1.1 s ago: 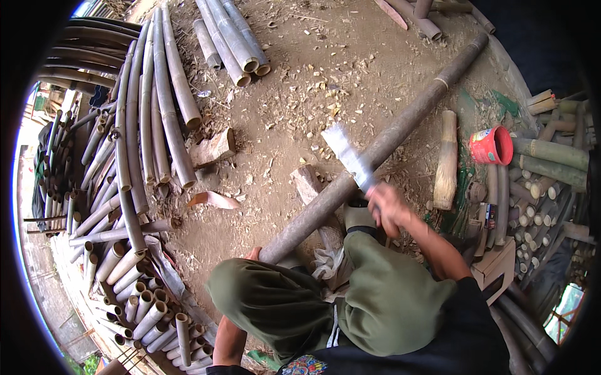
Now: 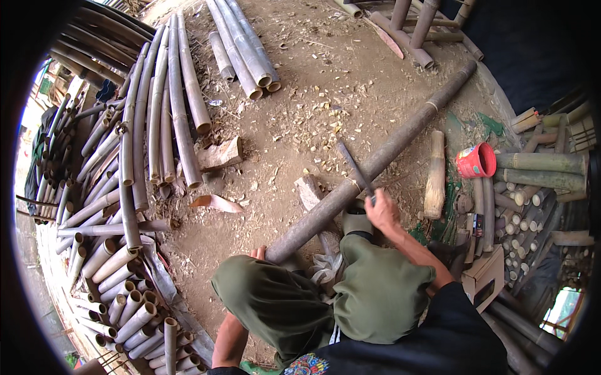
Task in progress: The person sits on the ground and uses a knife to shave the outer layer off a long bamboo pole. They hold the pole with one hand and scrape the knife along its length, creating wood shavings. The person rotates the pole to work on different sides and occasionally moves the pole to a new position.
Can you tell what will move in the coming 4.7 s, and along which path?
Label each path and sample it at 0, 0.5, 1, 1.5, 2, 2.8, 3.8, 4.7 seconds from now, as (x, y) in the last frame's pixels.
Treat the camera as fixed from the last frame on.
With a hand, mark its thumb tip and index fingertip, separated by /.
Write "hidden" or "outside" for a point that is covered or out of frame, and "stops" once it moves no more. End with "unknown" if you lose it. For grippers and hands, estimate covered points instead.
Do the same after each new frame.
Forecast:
large dark-bladed knife: (357, 172) (345, 179) (344, 182) (334, 188) (326, 206) (325, 211) (361, 169) (332, 204)
right hand: (366, 200)/(375, 196) (364, 202)/(373, 200) (360, 204)/(369, 201) (356, 205)/(365, 201) (351, 217)/(357, 208) (352, 219)/(358, 213) (366, 198)/(374, 199) (361, 206)/(368, 201)

